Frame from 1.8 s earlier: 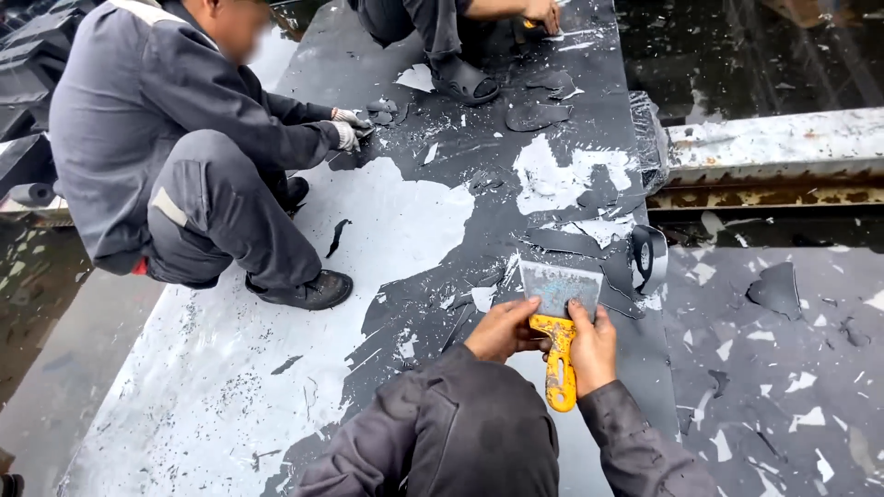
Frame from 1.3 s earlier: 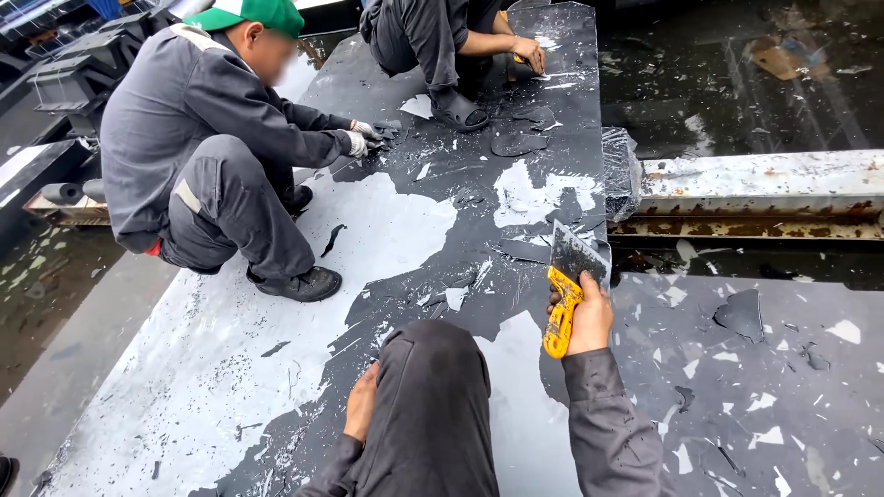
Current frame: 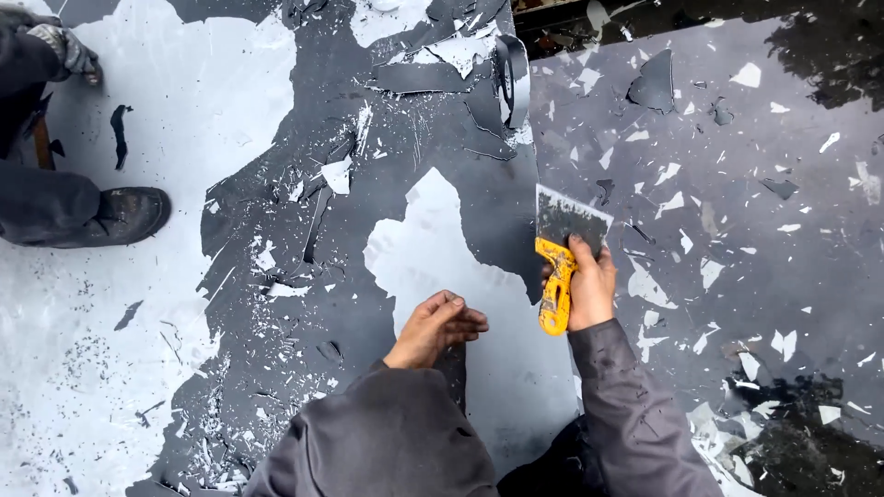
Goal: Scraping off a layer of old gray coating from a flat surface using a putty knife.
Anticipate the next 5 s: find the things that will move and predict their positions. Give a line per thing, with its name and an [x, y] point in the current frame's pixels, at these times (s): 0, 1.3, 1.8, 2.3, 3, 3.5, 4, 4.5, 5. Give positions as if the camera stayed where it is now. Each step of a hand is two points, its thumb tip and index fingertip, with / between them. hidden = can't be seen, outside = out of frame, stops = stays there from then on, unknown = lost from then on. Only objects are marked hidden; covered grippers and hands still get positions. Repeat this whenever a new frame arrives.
putty knife with yellow handle: [561, 254] [487, 295] [486, 298] [486, 301] [469, 288] [495, 200] [487, 312] [537, 259] [506, 333]
left hand: [459, 298]/[463, 310] [485, 267]/[487, 274] [484, 267]/[485, 271] [486, 270]/[491, 273] [473, 256]/[475, 263] [498, 176]/[502, 185] [500, 284]/[501, 291] [541, 227]/[545, 230] [508, 299]/[513, 309]
right hand: [575, 238]/[578, 241] [500, 280]/[499, 281] [499, 281]/[499, 283] [505, 282]/[505, 284] [483, 276]/[483, 279] [514, 195]/[516, 198] [505, 307]/[501, 310] [554, 247]/[554, 250] [526, 319]/[525, 323]

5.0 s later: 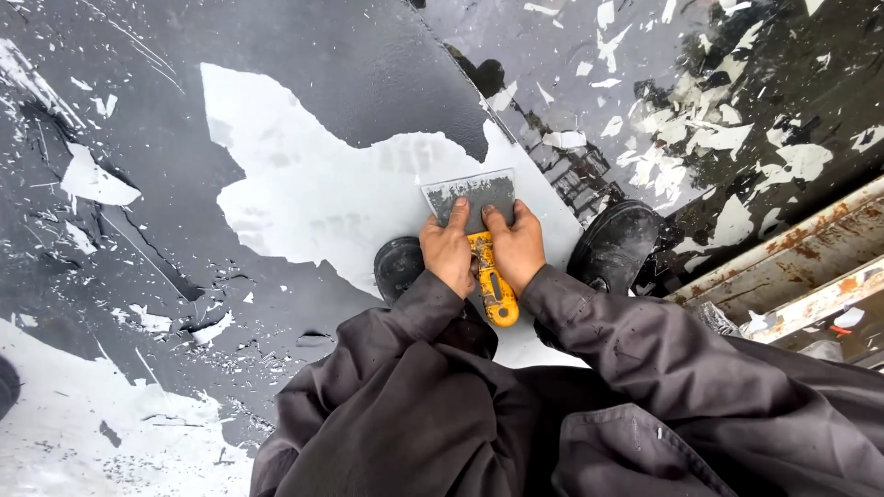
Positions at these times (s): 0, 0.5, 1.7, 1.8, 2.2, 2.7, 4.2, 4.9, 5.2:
putty knife with yellow handle: [478, 237] [437, 137] [536, 197] [533, 196] [480, 201] [532, 203] [475, 186] [528, 212] [515, 206]
left hand: [457, 197]/[468, 199] [404, 97]/[419, 97] [524, 157]/[531, 166] [519, 158]/[528, 161] [460, 175]/[469, 178] [521, 166]/[529, 175] [451, 173]/[479, 170] [511, 176]/[526, 183] [499, 176]/[510, 178]
right hand: [491, 206]/[491, 203] [441, 97]/[437, 94] [539, 173]/[554, 160] [536, 173]/[557, 155] [480, 177]/[496, 163] [536, 183]/[554, 169] [476, 167]/[502, 155] [531, 190]/[551, 175] [522, 187]/[543, 174]

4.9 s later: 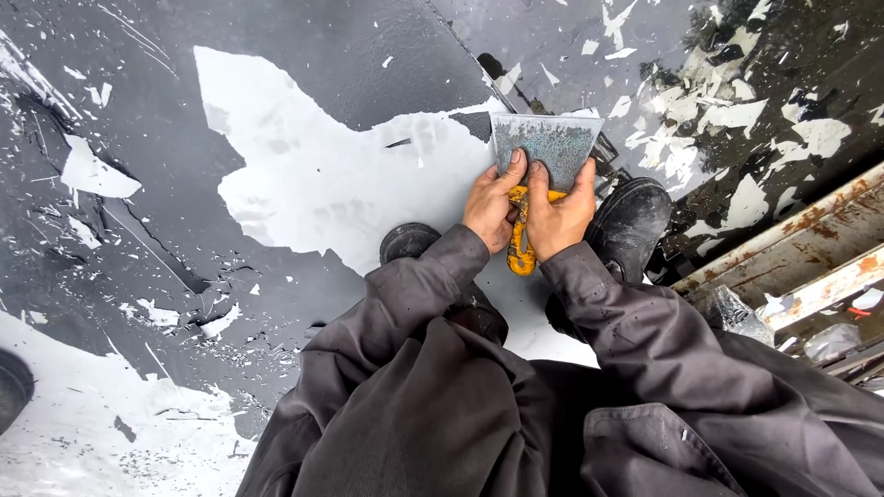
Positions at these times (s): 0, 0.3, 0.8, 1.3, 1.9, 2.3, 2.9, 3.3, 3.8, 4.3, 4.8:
putty knife with yellow handle: [533, 189] [520, 183] [477, 200] [529, 194] [491, 195] [535, 196] [461, 181] [532, 201] [512, 193] [525, 202] [517, 191]
left hand: [515, 153]/[531, 160] [503, 153]/[514, 156] [442, 175]/[460, 175] [512, 157]/[527, 163] [457, 167]/[477, 168] [522, 161]/[533, 169] [438, 154]/[460, 157] [515, 164]/[526, 168] [495, 158]/[508, 161] [505, 164]/[517, 171] [499, 161]/[495, 169]
right hand: [536, 166]/[556, 149] [526, 162]/[548, 148] [469, 184]/[496, 175] [534, 174]/[558, 158] [482, 181]/[504, 171] [541, 177]/[564, 165] [464, 159]/[489, 147] [533, 181]/[554, 169] [516, 170]/[538, 153] [525, 182]/[544, 171] [520, 169]/[541, 159]

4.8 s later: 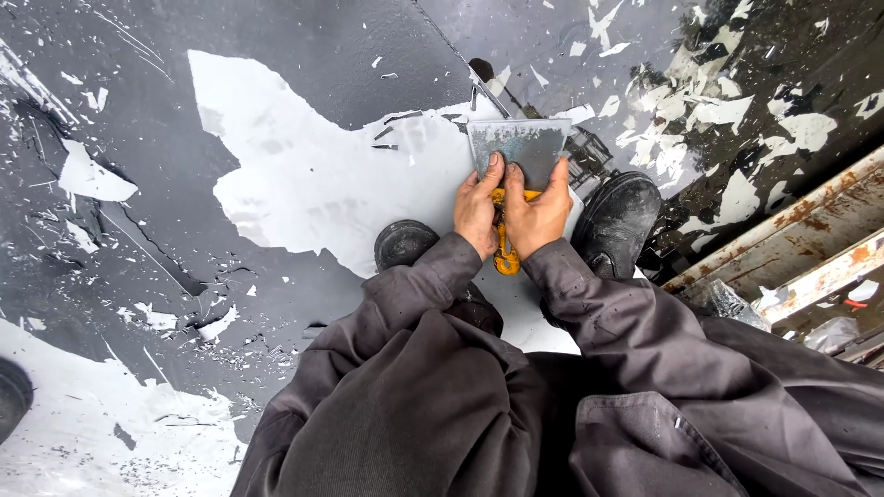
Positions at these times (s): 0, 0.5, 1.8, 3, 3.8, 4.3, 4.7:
putty knife with yellow handle: [511, 191] [522, 201] [498, 217] [522, 176] [483, 203] [481, 170] [479, 196]
left hand: [493, 163]/[490, 171] [506, 168]/[519, 172] [485, 175]/[493, 172] [491, 142]/[505, 148] [468, 159]/[476, 153] [457, 134]/[458, 136] [460, 151]/[468, 153]
right hand: [513, 168]/[533, 159] [525, 181]/[546, 169] [510, 194]/[511, 189] [518, 152]/[534, 139] [492, 174]/[499, 163] [481, 143]/[483, 138] [484, 169]/[485, 165]

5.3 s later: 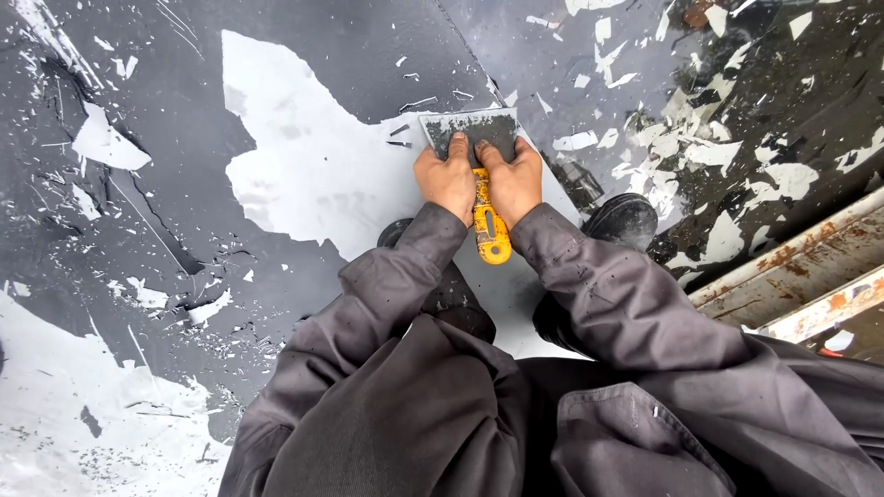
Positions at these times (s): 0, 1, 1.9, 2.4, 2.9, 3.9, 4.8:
putty knife with yellow handle: [478, 175] [490, 191] [494, 180] [478, 132] [818, 232] [572, 177] [392, 128]
left hand: [459, 128]/[463, 127] [481, 154]/[481, 149] [481, 139]/[484, 137] [456, 105]/[455, 105] [478, 209]/[454, 229] [530, 184]/[523, 177] [417, 138]/[395, 156]
right hand: [483, 144]/[484, 142] [501, 160]/[501, 157] [509, 146]/[500, 149] [493, 102]/[498, 85] [791, 233]/[811, 190] [607, 184]/[586, 159] [337, 98]/[357, 108]

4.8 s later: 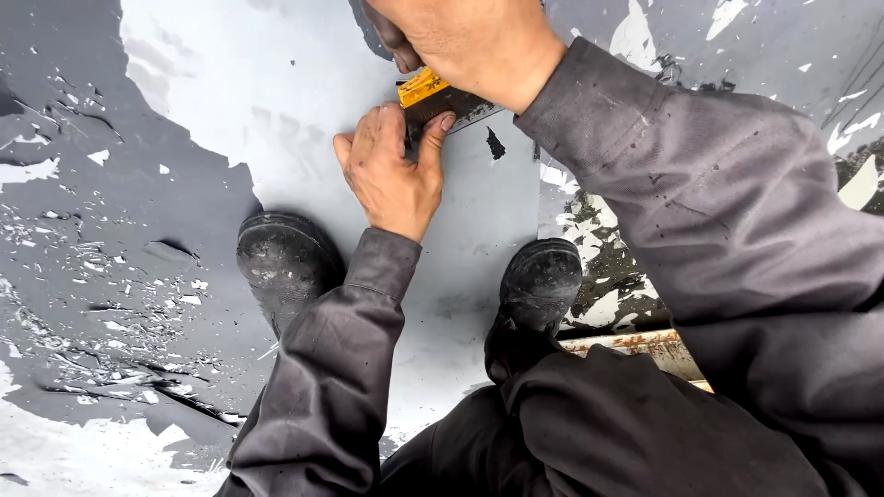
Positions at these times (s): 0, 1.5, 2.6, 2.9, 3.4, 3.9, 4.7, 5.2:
putty knife with yellow handle: [428, 88] [568, 237] [683, 162] [716, 124] [601, 108] [526, 90] [486, 136] [447, 81]
left hand: [447, 116]/[408, 121] [526, 256]/[507, 249] [529, 212]/[510, 144] [547, 260]/[561, 236] [527, 140]/[512, 99] [514, 122]/[490, 106] [494, 157]/[406, 65] [490, 119]/[432, 57]
right hand: [382, 5]/[399, 34] [597, 244]/[593, 225] [724, 184]/[739, 165] [822, 143]/[811, 133] [609, 76]/[624, 57] [525, 9]/[513, 38] [456, 37]/[497, 64] [434, 10]/[440, 28]

